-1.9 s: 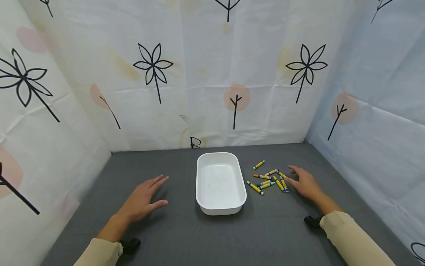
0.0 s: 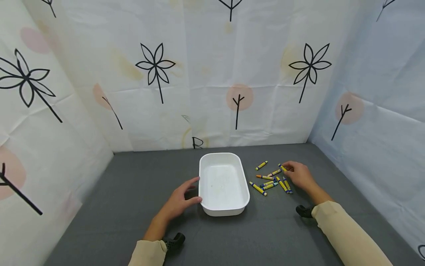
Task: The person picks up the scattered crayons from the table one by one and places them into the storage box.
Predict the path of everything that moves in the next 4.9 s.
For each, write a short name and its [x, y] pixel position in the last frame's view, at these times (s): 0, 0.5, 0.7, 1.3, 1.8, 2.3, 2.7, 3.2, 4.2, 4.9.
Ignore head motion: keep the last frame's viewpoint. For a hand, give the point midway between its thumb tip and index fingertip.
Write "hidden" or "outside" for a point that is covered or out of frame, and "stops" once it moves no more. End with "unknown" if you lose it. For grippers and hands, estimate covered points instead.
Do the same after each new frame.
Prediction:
yellow crayon: [284, 168] [278, 163] [273, 160] [254, 155] [238, 154] [226, 156] [220, 163] [218, 173] stops
right hand: [284, 170] [278, 164] [273, 161] [254, 156] [238, 155] [225, 158] [219, 164] [216, 166] [239, 155] [253, 170]

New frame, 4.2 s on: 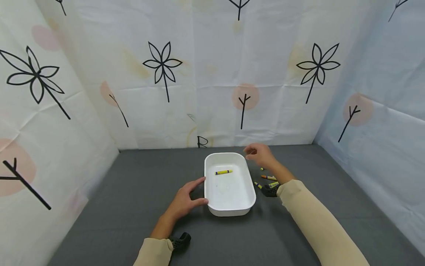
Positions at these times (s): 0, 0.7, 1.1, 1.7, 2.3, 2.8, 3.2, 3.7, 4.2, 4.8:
pale yellow crayon: [260, 187] [260, 187] [260, 187] [262, 188] [262, 183] [260, 174] [252, 165] [241, 161] [229, 163] [223, 169]
right hand: [245, 155] [259, 170] [258, 180] [257, 186] [257, 180] [256, 171] [249, 162] [236, 157] [225, 161] [220, 170]

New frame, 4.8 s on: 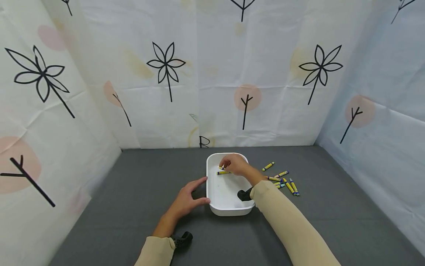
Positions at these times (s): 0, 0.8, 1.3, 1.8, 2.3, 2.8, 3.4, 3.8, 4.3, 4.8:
pale yellow crayon: [225, 169] [226, 184] stops
light green crayon: [268, 166] [268, 166] [268, 166] [268, 166] [268, 166] [268, 166] [265, 166] [263, 170] [261, 170] [258, 163]
right hand: [222, 170] [225, 163] [237, 159] [249, 160] [259, 163] [264, 168] [264, 170] [261, 172] [260, 171] [256, 164]

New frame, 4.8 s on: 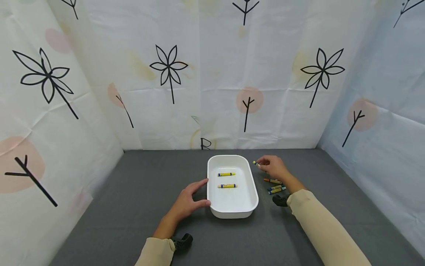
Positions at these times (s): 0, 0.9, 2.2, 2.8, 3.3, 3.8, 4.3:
light green crayon: [259, 166] [246, 162] [228, 181] stops
right hand: [258, 166] [243, 160] [226, 174] [234, 165] [249, 164] [262, 171] [269, 178]

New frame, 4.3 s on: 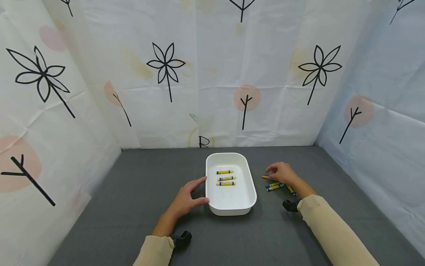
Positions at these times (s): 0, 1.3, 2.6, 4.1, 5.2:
orange crayon: [270, 178] [264, 174] [239, 161] [225, 174] [225, 174]
right hand: [267, 176] [263, 174] [237, 162] [225, 167] [260, 165]

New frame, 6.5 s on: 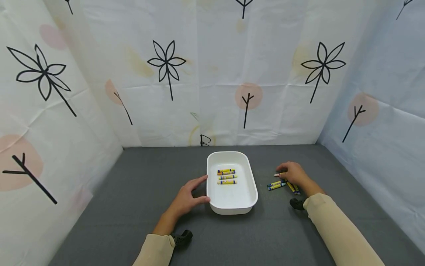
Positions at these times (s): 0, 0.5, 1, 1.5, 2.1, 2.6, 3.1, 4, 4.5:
peach crayon: [281, 174] [277, 172] [266, 166] [256, 160] [241, 155] [233, 159] [229, 163] stops
right hand: [278, 175] [275, 172] [264, 165] [253, 159] [238, 153] [227, 157] [225, 163] [238, 159] [256, 169]

